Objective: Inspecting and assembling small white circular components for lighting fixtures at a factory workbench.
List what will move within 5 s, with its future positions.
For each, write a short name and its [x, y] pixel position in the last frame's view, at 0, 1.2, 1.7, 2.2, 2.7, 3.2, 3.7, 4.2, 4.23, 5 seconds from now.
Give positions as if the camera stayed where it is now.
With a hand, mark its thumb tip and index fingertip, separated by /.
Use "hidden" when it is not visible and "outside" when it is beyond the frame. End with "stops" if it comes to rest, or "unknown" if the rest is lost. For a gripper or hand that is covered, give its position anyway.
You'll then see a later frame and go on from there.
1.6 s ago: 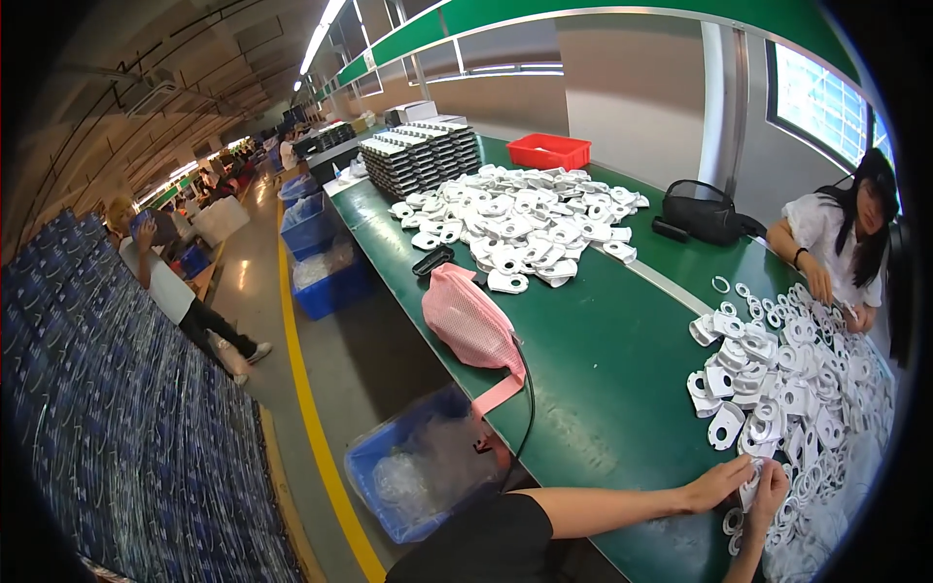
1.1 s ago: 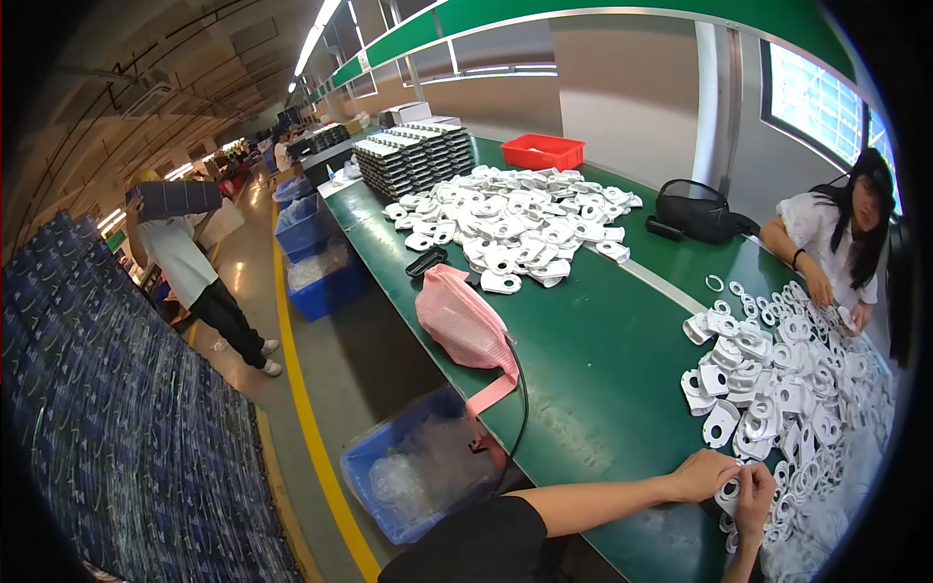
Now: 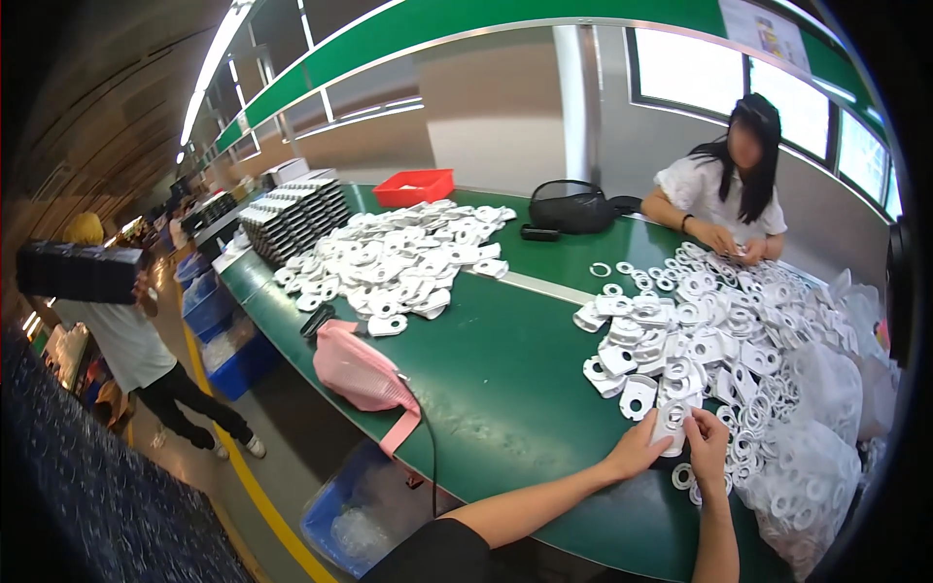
white plastic housing with round hole: hidden [611, 354] [653, 420] [655, 443] [661, 438] [656, 428] [660, 427] [659, 429] [660, 429] [661, 460]
wide white plastic ring: hidden [685, 428] [688, 412] [659, 431] [665, 426] [658, 419] [664, 418] [664, 419] [665, 419] [666, 452]
thin white plastic ring: hidden hidden hidden [756, 408] [763, 398] [675, 412] [669, 417] [666, 419] [667, 419] [667, 450]
left hand: [671, 439]/[666, 417] [615, 367]/[615, 334] [650, 402]/[661, 403] [664, 428]/[664, 429] [661, 430]/[669, 422] [649, 431]/[664, 414] [650, 427]/[666, 413] [658, 431]/[664, 414] [657, 432]/[664, 413] [665, 436]/[655, 442]
right hand: [688, 420]/[686, 418] [689, 425]/[694, 422] [683, 423]/[688, 414] [738, 415]/[750, 408] [753, 398]/[754, 394] [684, 431]/[686, 420] [681, 441]/[679, 430] [679, 435]/[679, 423] [680, 433]/[681, 419] [674, 434]/[676, 436]

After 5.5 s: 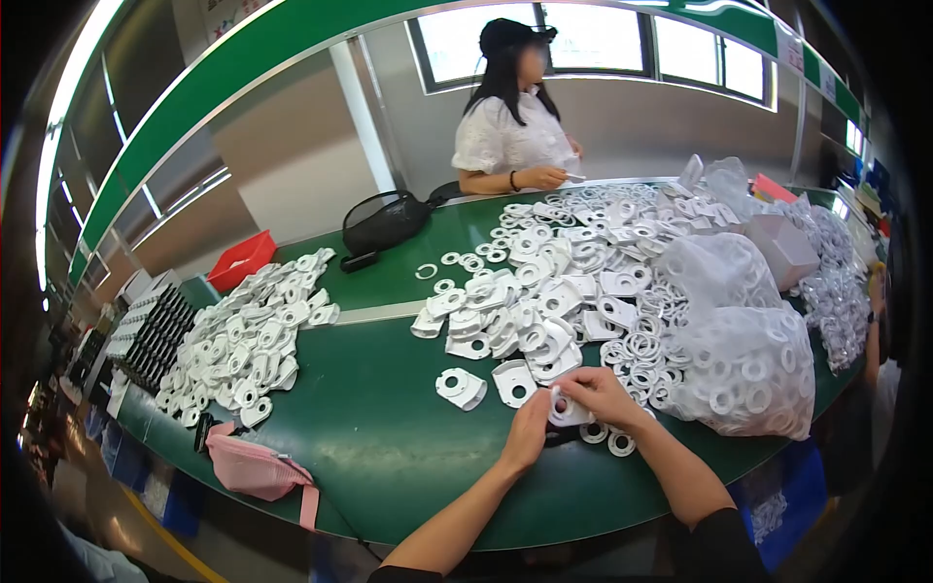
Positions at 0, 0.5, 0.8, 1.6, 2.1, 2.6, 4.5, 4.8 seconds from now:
white plastic housing with round hole: [569, 408] [572, 416] [563, 385] [562, 398] [393, 321] [311, 342] stops
white plastic housing with round hole: [461, 388] [461, 388] [461, 388] [461, 388] [461, 388] [463, 380] [543, 402] [554, 399]
white plastic housing with round hole: [515, 383] [515, 383] [515, 383] [515, 383] [515, 383] [499, 378] [494, 390] [494, 390]
wide white plastic ring: [561, 405] [560, 413] [563, 375] [565, 389] [394, 315] hidden hidden hidden
thin white plastic ring: [561, 404] [560, 412] [563, 374] [565, 388] [394, 315] hidden hidden hidden
wide white plastic ring: [593, 430] [593, 430] [593, 430] [593, 430] [593, 430] [581, 416] [540, 390] [552, 388]
left hand: [549, 394]/[563, 400] [555, 396]/[553, 404] [570, 402]/[552, 384] [569, 411]/[556, 381] [403, 335]/[397, 324] [480, 393]/[460, 364] [551, 412]/[553, 383] [551, 417]/[559, 383]
right hand: [565, 385]/[558, 386] [562, 396]/[564, 400] [577, 367]/[577, 374] [568, 379]/[586, 387] [583, 395]/[578, 381] [580, 411]/[577, 401] [574, 383]/[569, 373] [577, 400]/[568, 392]

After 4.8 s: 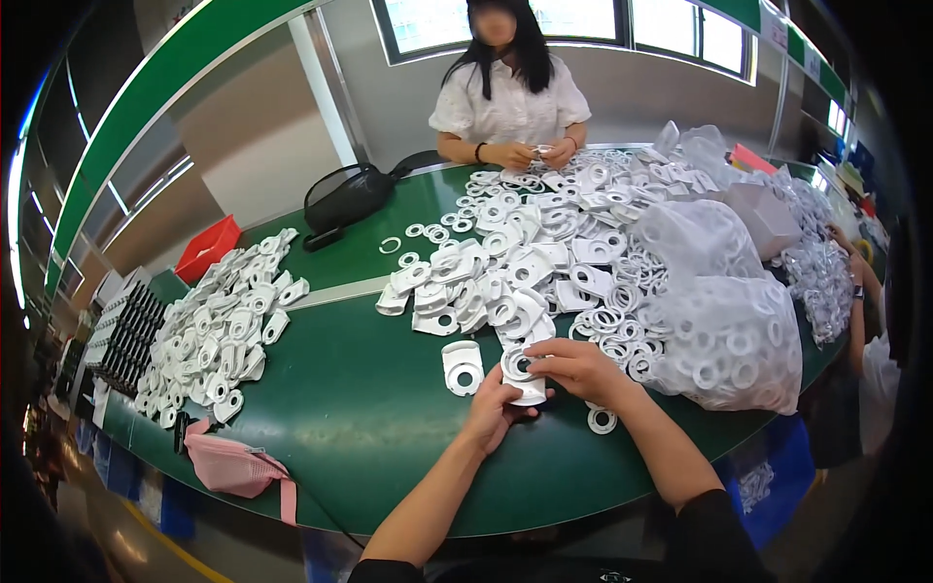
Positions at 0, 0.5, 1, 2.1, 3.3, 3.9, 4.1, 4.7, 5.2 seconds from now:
white plastic housing with round hole: [522, 376] [518, 375] [521, 377] [539, 401] [531, 404] [534, 383] [544, 369] [555, 386] [544, 393]
wide white plastic ring: [519, 364] [517, 364] [521, 364] [547, 387] [543, 393] [537, 368] [539, 355] [551, 384] [541, 387]
thin white plastic ring: [520, 361] [518, 361] [520, 363] [551, 384] [546, 390] [540, 364] [542, 351] [554, 380] [545, 383]
left hand: [521, 394]/[527, 358] [516, 377]/[524, 357] [518, 376]/[525, 357] [538, 373]/[533, 383] [528, 361]/[527, 371] [525, 355]/[526, 369] [535, 358]/[532, 363] [547, 369]/[545, 376] [534, 367]/[529, 375]
right hand: [547, 375]/[537, 367] [550, 375]/[538, 369] [539, 381]/[537, 372] [554, 362]/[563, 364] [544, 370]/[559, 373] [553, 336]/[552, 351] [555, 335]/[550, 347] [556, 359]/[550, 362] [547, 358]/[551, 367]

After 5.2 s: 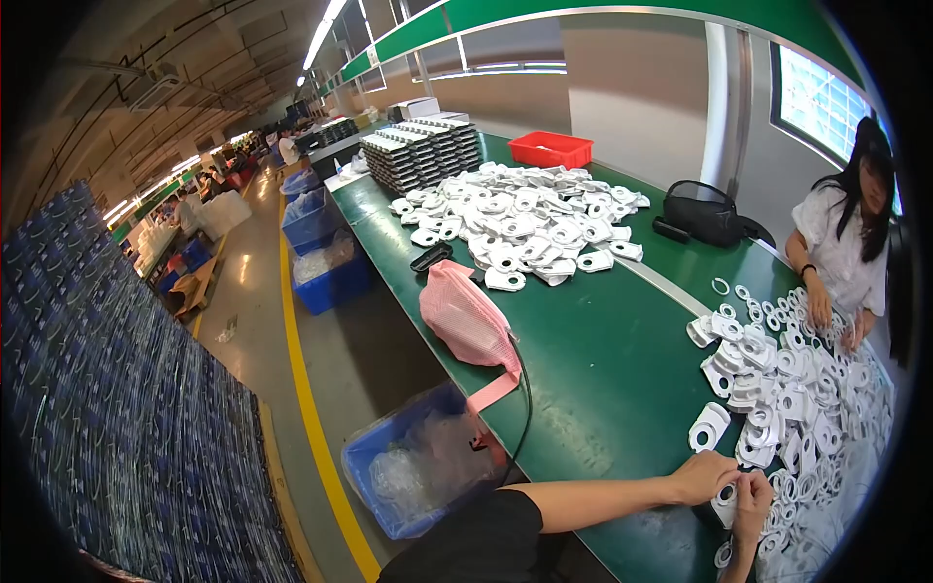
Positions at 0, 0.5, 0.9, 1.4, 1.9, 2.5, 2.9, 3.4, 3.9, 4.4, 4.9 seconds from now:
white plastic housing with round hole: [726, 498] [729, 478] [725, 474] [727, 477] [729, 472] [729, 473] [719, 460] hidden hidden hidden hidden
white plastic housing with round hole: [709, 427] [709, 427] [709, 427] [709, 427] [709, 427] [709, 427] [709, 427] [709, 427] [723, 424] [715, 465] [719, 460]
wide white plastic ring: [726, 493] [735, 470] [733, 465] [737, 470] [740, 466] [740, 469] [730, 458] hidden hidden hidden hidden
thin white plastic ring: [726, 493] [735, 470] [733, 465] [737, 470] [740, 466] [740, 469] [730, 458] hidden hidden hidden hidden
wide white plastic ring: hidden hidden hidden hidden hidden hidden hidden [751, 478] [760, 461] [709, 452] [716, 446]
left hand: [735, 474]/[725, 476] [728, 493]/[744, 454] [727, 482]/[737, 454] [728, 473]/[733, 466] [724, 487]/[735, 461] [724, 483]/[736, 459] [717, 452]/[725, 433] [696, 366]/[682, 347] [724, 426]/[718, 419] [719, 452]/[719, 451] [719, 444]/[728, 448]
right hand: [745, 477]/[739, 486] [743, 467]/[741, 483] [734, 478]/[742, 468] [752, 467]/[744, 476] [740, 476]/[747, 463] [742, 478]/[746, 460] [750, 468]/[746, 489] [750, 501]/[759, 502] [769, 468]/[762, 473] [757, 473]/[763, 479] [802, 466]/[796, 467]

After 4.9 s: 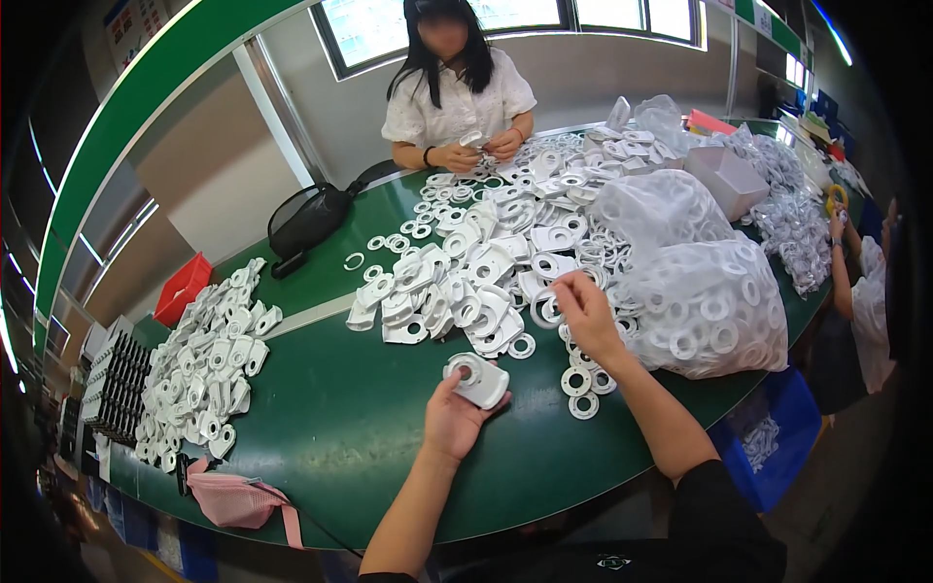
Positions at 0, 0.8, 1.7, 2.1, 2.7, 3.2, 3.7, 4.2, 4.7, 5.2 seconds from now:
white plastic housing with round hole: [477, 380] [492, 399] [510, 407] [507, 372] [528, 393] [503, 390] [502, 381] [419, 358] hidden hidden
wide white plastic ring: [465, 372] [498, 388] [532, 377] [517, 344] [539, 369] [517, 361] [518, 348] [425, 341] hidden hidden
thin white plastic ring: [548, 308] [496, 376] [528, 378] [515, 346] [538, 372] [515, 363] [516, 350] [423, 343] hidden hidden
wide white plastic ring: hidden hidden hidden hidden hidden hidden hidden hidden [533, 343] [559, 313]
left hand: [459, 374]/[475, 363] [508, 392]/[509, 374] [514, 369]/[511, 379] [521, 363]/[510, 350] [519, 365]/[519, 377] [501, 355]/[502, 360] [517, 376]/[502, 358] [428, 352]/[409, 333] [338, 328]/[328, 319] [395, 308]/[385, 307]
right hand: [556, 291]/[553, 297] [499, 369]/[498, 365] [530, 351]/[540, 356] [533, 323]/[533, 335] [536, 343]/[546, 347] [523, 345]/[529, 348] [523, 355]/[531, 348] [527, 341]/[533, 350] [527, 347]/[529, 340] [558, 315]/[561, 302]

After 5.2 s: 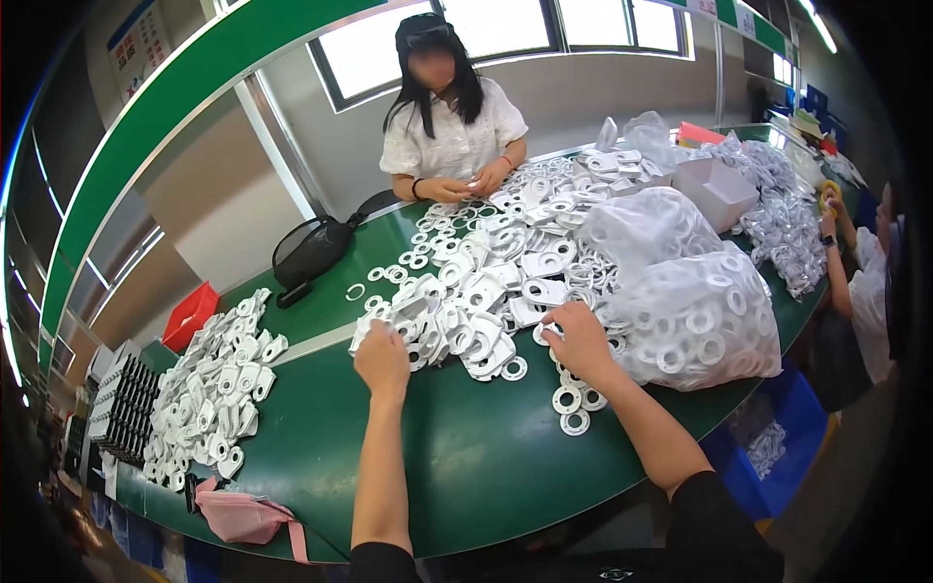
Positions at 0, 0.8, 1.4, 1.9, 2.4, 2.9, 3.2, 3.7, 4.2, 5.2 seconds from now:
white plastic housing with round hole: [386, 326] [479, 395] [487, 405] [484, 401] [485, 396] [482, 393] [485, 397] [491, 402] [509, 418] [517, 412]
wide white plastic ring: [548, 334] [499, 365] [483, 392] [481, 389] [482, 385] [480, 386] [484, 386] [492, 389] [512, 407] [509, 411]
thin white plastic ring: hidden hidden hidden [577, 288] [564, 279] [480, 379] [485, 383] [492, 388] [512, 407] [509, 411]
left hand: [393, 335]/[383, 334] [461, 388]/[486, 379] [482, 393]/[492, 388] [476, 393]/[488, 385] [487, 401]/[488, 382] [484, 409]/[484, 380] [485, 409]/[489, 382] [496, 404]/[494, 383] [499, 399]/[495, 405] [497, 395]/[496, 405]
right hand: [547, 336]/[549, 323] [505, 379]/[504, 371] [540, 343]/[547, 326] [573, 295]/[573, 282] [577, 286]/[574, 284] [511, 385]/[499, 382] [518, 384]/[502, 387] [509, 377]/[493, 366] [509, 392]/[512, 390] [507, 393]/[509, 393]

